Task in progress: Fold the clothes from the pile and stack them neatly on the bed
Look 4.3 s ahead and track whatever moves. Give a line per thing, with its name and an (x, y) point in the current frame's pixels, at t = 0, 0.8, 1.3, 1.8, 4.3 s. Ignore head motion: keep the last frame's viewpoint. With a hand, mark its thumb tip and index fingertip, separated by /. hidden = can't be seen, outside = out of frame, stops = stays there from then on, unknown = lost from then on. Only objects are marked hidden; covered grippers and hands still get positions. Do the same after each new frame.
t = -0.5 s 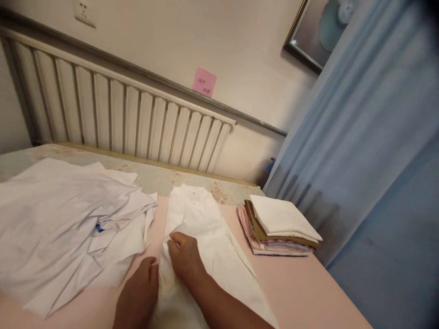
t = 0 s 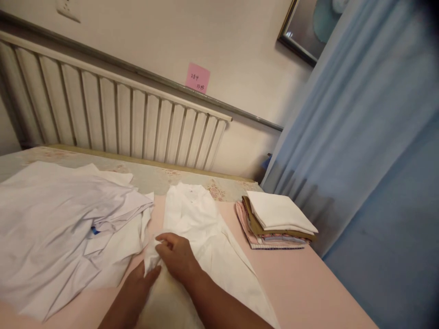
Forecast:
white shirt: (204, 254) (204, 270) (190, 263) (187, 262) (187, 236)
left hand: (165, 265)/(161, 254) (161, 253)/(157, 238) (143, 238)/(142, 225) (142, 240)/(140, 227) (157, 246)/(144, 244)
right hand: (161, 247)/(155, 240) (270, 309)/(273, 314) outside unknown

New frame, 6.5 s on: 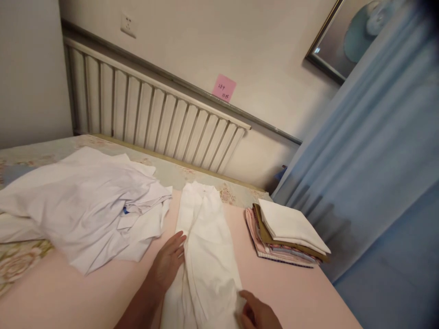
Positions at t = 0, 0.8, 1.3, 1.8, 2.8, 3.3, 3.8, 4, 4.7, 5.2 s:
white shirt: (204, 253) (204, 252) (208, 256) (213, 269) stops
left hand: (184, 239)/(184, 232) (195, 270)/(200, 253) (197, 283)/(203, 265) (198, 302)/(204, 280) (198, 302)/(204, 280) (199, 302)/(204, 280) (198, 298)/(201, 278) (216, 285)/(216, 265) (215, 263)/(210, 245) (210, 259)/(206, 242)
right hand: (242, 311)/(237, 291) (211, 306)/(208, 278) (212, 306)/(209, 280) (213, 310)/(210, 284) outside/(233, 312) unknown

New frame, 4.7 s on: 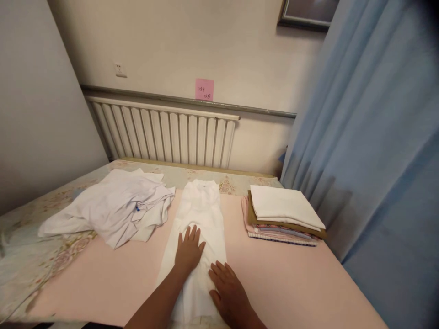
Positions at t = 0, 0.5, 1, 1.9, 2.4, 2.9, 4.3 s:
white shirt: (199, 244) (199, 244) (199, 244) (199, 244) (199, 244) (196, 249) (198, 261)
left hand: (202, 242)/(200, 230) (198, 240)/(197, 228) (201, 266)/(201, 251) (197, 267)/(198, 253) (159, 267)/(160, 266) (161, 279)/(160, 286) outside/(172, 318)
right hand: (214, 292)/(207, 273) (214, 291)/(207, 273) (214, 292)/(207, 274) (213, 290)/(209, 272) (231, 270)/(232, 256) unknown

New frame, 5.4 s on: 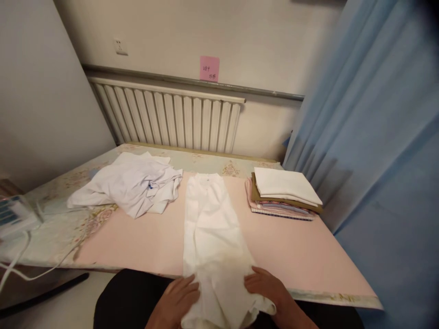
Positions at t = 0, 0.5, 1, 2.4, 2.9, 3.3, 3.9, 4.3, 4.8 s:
white shirt: (214, 245) (212, 225) stops
left hand: (190, 310)/(200, 292) (188, 238)/(191, 241) (205, 226)/(204, 216) (221, 236)/(221, 224) (219, 236)/(221, 224) (215, 236)/(215, 223) (205, 238)/(202, 225) (204, 238)/(202, 225) (215, 234)/(215, 222)
right hand: (257, 301)/(246, 292) (238, 226)/(235, 228) (230, 218)/(230, 219) (249, 239)/(245, 230) (226, 237)/(220, 227) stops

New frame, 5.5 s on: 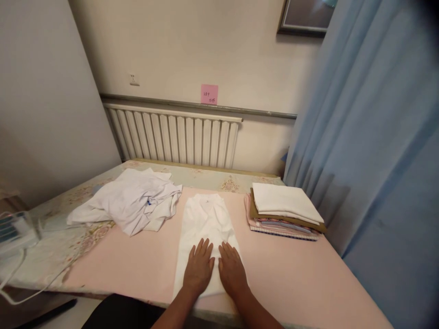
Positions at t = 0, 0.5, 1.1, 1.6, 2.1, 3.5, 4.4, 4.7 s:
left hand: (211, 258)/(213, 244) (211, 258)/(213, 244) (211, 258)/(213, 244) (211, 258)/(213, 244) (211, 258)/(213, 244) (205, 259)/(206, 244) (204, 261)/(204, 247) (212, 263)/(215, 248)

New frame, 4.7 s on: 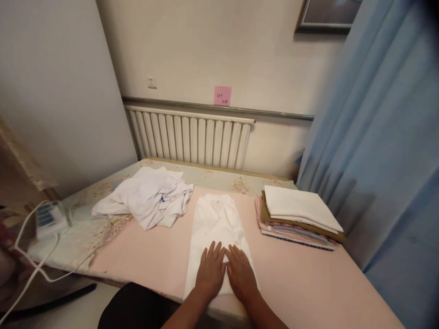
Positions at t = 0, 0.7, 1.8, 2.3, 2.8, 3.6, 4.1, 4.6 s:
white shirt: (219, 241) (219, 241) (219, 241) (219, 241) (219, 241) (223, 250) (228, 259) (227, 248)
left hand: (223, 262)/(226, 248) (210, 262)/(211, 246) (210, 260)/(211, 246) (222, 270)/(225, 252) (211, 301)/(218, 271) (191, 296)/(201, 282) (199, 258)/(203, 259) (208, 216)/(207, 219)
right hand: (231, 263)/(225, 250) (234, 265)/(230, 251) (229, 266)/(226, 251) (230, 267)/(226, 252) (238, 296)/(231, 273) (261, 291)/(250, 279) (269, 262)/(264, 263) (249, 222)/(247, 224)

